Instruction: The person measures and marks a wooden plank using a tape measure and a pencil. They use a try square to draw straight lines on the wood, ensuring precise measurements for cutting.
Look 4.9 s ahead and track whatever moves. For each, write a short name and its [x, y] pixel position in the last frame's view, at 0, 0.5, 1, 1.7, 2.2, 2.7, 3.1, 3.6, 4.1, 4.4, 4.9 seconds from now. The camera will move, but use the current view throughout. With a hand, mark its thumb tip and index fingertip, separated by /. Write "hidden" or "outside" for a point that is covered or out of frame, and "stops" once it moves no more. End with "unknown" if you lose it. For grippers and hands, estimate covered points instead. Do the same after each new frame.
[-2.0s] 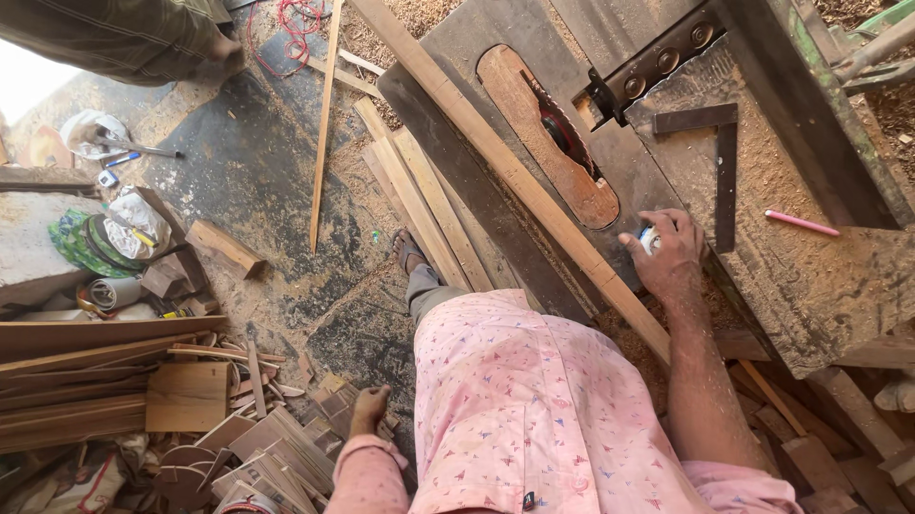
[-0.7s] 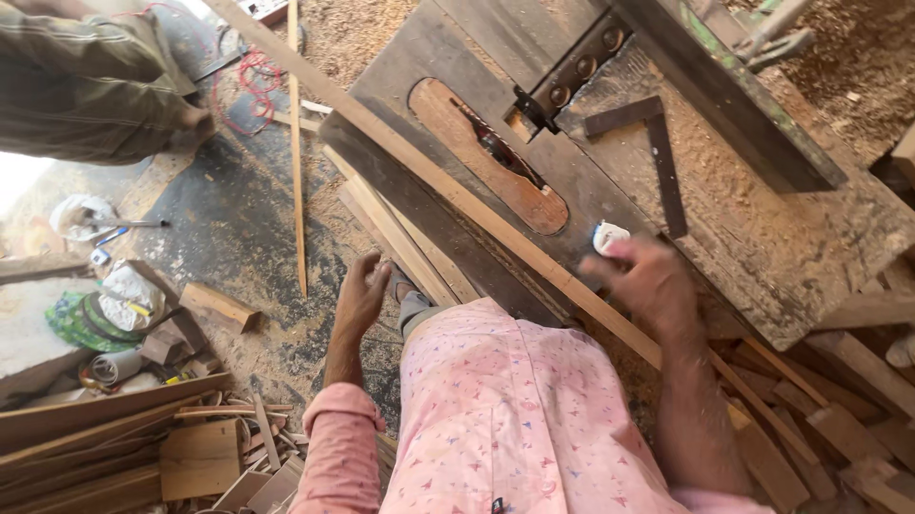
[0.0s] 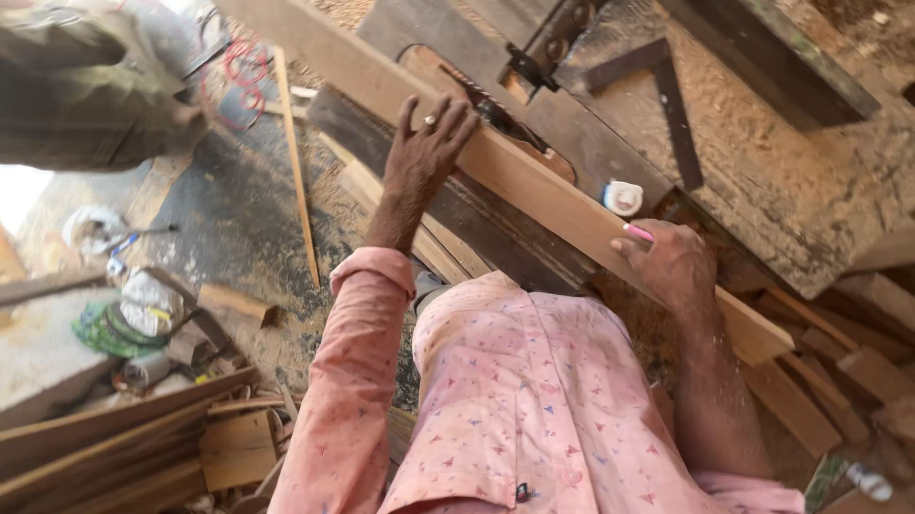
long wooden plank: [483, 154] [498, 157] [491, 186] [483, 183] [490, 162] [483, 144] [454, 154] stops
pink pencil: [639, 233] [687, 271] [667, 316] [670, 308] [695, 277] [561, 185] [499, 131] [507, 135] [684, 249] [699, 203] [658, 276]
dark metal try square: [665, 74] [665, 74] [665, 74] [665, 74] [665, 74] [665, 74] [665, 74] [665, 74] [665, 74] [670, 121] [633, 185]
left hand: [454, 186]/[475, 112] [466, 169]/[481, 113] [459, 174]/[473, 151] [458, 161]/[473, 137] [470, 173]/[493, 104] [443, 183]/[427, 132] [358, 307]/[328, 289] [379, 321]/[364, 317] [382, 296]/[369, 289] [437, 225]/[420, 236] [597, 139]/[612, 98]
right hand: [618, 245]/[633, 229] [653, 303]/[694, 262] [670, 312]/[680, 311] [650, 314]/[674, 303] [661, 294]/[680, 278] [532, 182]/[532, 182] [468, 134]/[470, 132] [484, 151]/[482, 149] [653, 228]/[650, 225] [676, 196]/[686, 195] [623, 264]/[623, 266]

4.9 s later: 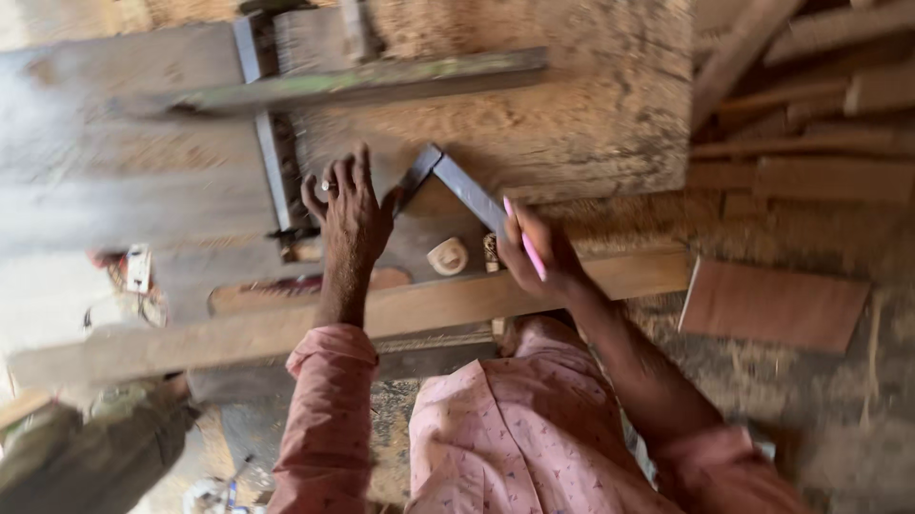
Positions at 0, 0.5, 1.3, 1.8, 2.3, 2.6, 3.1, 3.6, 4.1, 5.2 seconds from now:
long wooden plank: [379, 311] [379, 311] [453, 312] [470, 279] [448, 285] stops
pink pencil: [525, 238] [609, 448] [686, 329] [686, 302] [667, 303] [663, 302] [685, 283] [676, 283] [673, 278] [687, 298]
dark metal try square: [455, 177] [598, 335] [633, 284] [645, 259] [642, 249] [642, 242] [643, 249] [646, 245] [643, 247] [631, 272]
left hand: [390, 183]/[364, 153] [542, 327]/[562, 289] [587, 317]/[589, 250] [620, 301]/[607, 225] [619, 300]/[613, 233] [620, 301]/[621, 233] [620, 301]/[622, 234] [624, 299]/[625, 232] [621, 301]/[624, 234] [598, 321]/[604, 245]
right hand: [508, 240]/[510, 239] [594, 436]/[604, 438] [662, 307]/[678, 315] [649, 288]/[672, 284] [645, 286]/[649, 280] [643, 288]/[646, 282] [672, 271]/[668, 248] [660, 273]/[663, 257] [657, 267]/[661, 250] [671, 288]/[680, 273]

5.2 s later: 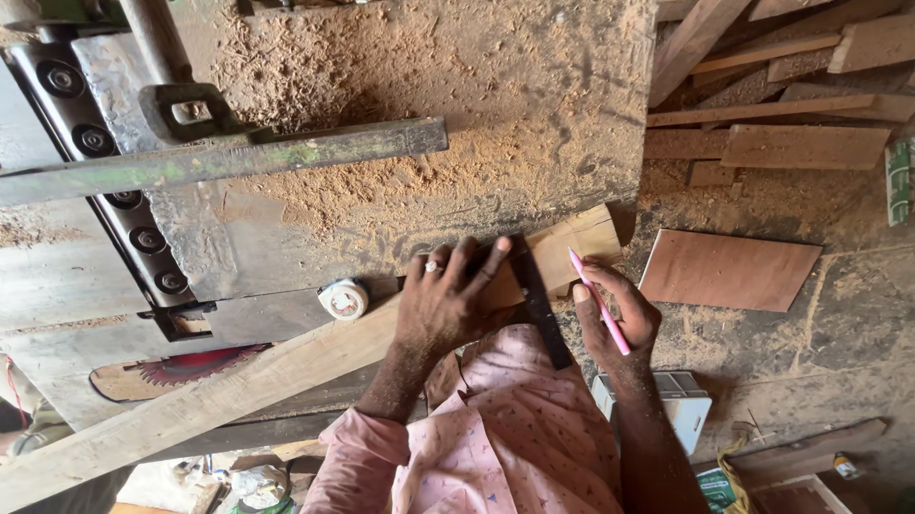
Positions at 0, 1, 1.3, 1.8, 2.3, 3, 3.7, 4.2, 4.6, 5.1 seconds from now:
pink pencil: [599, 301] [577, 300] [577, 298] [577, 300] [578, 300] [573, 295] [595, 309] [566, 296] [563, 290] [558, 286]
left hand: [508, 326]/[503, 243] [503, 310]/[509, 243] [513, 324]/[508, 243] [511, 330]/[509, 243] [511, 329]/[509, 242] [509, 325]/[508, 239] [504, 320]/[496, 239] [497, 317]/[489, 237] stops
right hand: [582, 289]/[592, 269] [556, 286]/[565, 266] [555, 286]/[564, 265] [554, 286]/[563, 266] [558, 287]/[567, 266] [552, 281]/[560, 259] [574, 294]/[578, 276] [542, 283]/[547, 261] [539, 279]/[545, 257] [536, 274]/[540, 251]

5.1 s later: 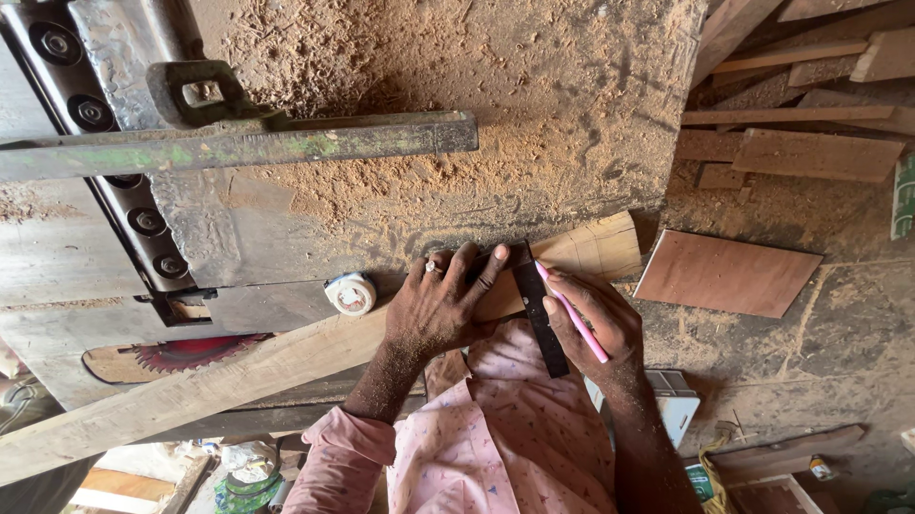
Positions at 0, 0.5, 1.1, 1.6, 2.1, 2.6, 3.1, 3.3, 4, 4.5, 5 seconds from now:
long wooden plank: [300, 357] [300, 357] [300, 357] [300, 357] [300, 357] [300, 357] [232, 430] [250, 431] [240, 350] [237, 317] [244, 281]
pink pencil: [570, 311] [604, 351] [574, 313] [572, 308] [587, 314] [594, 306] [548, 322] [378, 384] [280, 356] [184, 332] [183, 272]
dark metal try square: [530, 288] [532, 284] [529, 288] [534, 285] [538, 283] [535, 273] [413, 407] [327, 463] [270, 488] [171, 385] [171, 351]
left hand: [500, 332]/[503, 247] [501, 327]/[502, 244] [506, 326]/[499, 246] [511, 324]/[507, 245] [512, 322]/[508, 242] [512, 313]/[505, 234] [384, 406]/[346, 382] [282, 474]/[278, 441] [268, 479]/[291, 456] [145, 364]/[179, 348] [194, 358]/[107, 321]
right hand: [548, 297]/[555, 274] [577, 326]/[576, 315] [552, 300]/[558, 278] [551, 293]/[557, 272] [560, 286]/[561, 277] [563, 285]/[563, 273] [518, 307]/[514, 286] [358, 389]/[356, 365] [274, 361]/[266, 349] [180, 345]/[184, 332] [189, 278]/[181, 281]

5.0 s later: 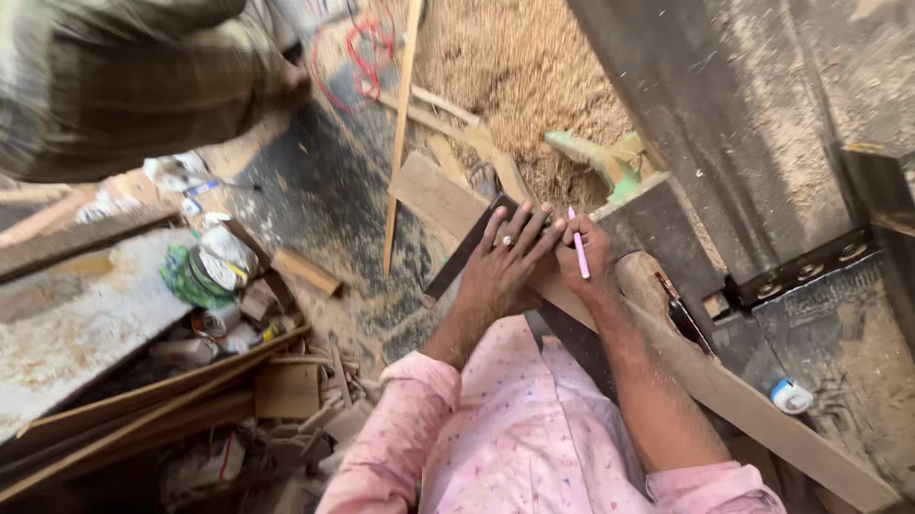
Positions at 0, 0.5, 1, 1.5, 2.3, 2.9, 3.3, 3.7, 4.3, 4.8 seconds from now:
pink pencil: [578, 243] [585, 248] [588, 247] [591, 248] [498, 232] [490, 224] [491, 229] [571, 204] [589, 240] [587, 240]
dark metal try square: [476, 236] [479, 239] [481, 239] [480, 240] [483, 255] [487, 262] [485, 259] [483, 242] stops
left hand: [528, 301]/[554, 229] [535, 257]/[551, 217] [537, 251]/[553, 213] [538, 253]/[555, 216] [545, 260]/[547, 229] [546, 277]/[549, 248] [551, 265]/[551, 240] [540, 260]/[556, 223] [538, 251]/[553, 212] [537, 254]/[552, 213]
right hand: [561, 238]/[568, 242] [552, 252]/[570, 248] [556, 250]/[574, 247] [557, 250]/[575, 247] [476, 235]/[478, 223] [472, 233]/[474, 222] [476, 229]/[475, 224] [559, 204]/[549, 195] [555, 247]/[571, 238] [554, 245]/[573, 240]

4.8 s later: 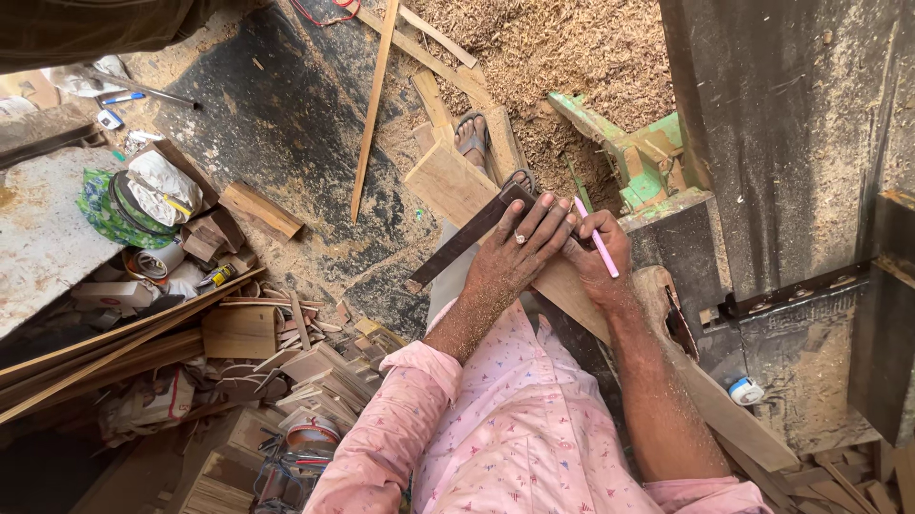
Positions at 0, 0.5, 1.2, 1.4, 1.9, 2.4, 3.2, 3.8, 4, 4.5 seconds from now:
pink pencil: [596, 237] [596, 237] [597, 235] [597, 235] [596, 238] [625, 231] [483, 215] [610, 209] [592, 232] [580, 223]
dark metal try square: [483, 223] [480, 222] [480, 223] [480, 224] [479, 223] [482, 223] [459, 240] [480, 223] [479, 219] [508, 189]
left hand: [544, 248]/[571, 211] [543, 251]/[569, 213] [545, 252]/[569, 213] [544, 250]/[568, 214] [544, 248]/[569, 213] [544, 254]/[569, 216] [546, 255]/[553, 215] [542, 250]/[567, 216] [543, 246]/[565, 210] [485, 189]/[430, 132]
right hand: [560, 238]/[581, 234] [559, 237]/[581, 235] [563, 237]/[584, 233] [562, 236]/[585, 235] [562, 236]/[583, 237] [609, 220]/[606, 197] [461, 231]/[467, 217] [584, 207]/[576, 196] [567, 239]/[576, 227] [545, 226]/[564, 219]

